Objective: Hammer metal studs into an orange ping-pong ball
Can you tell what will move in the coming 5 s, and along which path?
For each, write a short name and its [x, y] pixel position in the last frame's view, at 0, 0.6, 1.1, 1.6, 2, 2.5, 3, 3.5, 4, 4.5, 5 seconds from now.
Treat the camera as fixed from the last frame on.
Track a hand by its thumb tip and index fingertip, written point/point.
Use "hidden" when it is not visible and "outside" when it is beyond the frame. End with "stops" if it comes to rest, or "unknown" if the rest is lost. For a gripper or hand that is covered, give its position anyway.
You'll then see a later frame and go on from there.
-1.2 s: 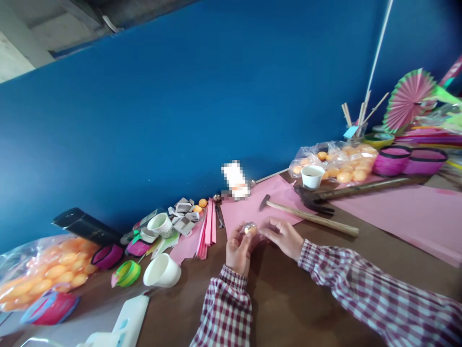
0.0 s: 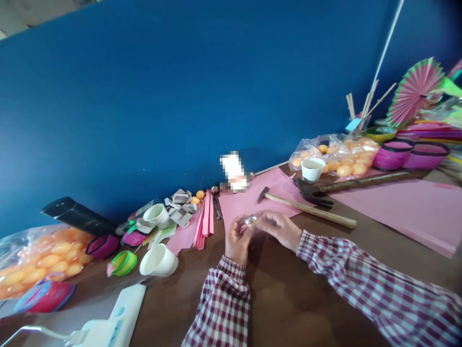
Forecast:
right hand: [258, 223]/[256, 227] [258, 224]/[255, 226] [258, 225]/[254, 226] [258, 225]/[258, 228] [258, 224]/[260, 227] [258, 221]/[258, 222] [257, 228]/[252, 215] stops

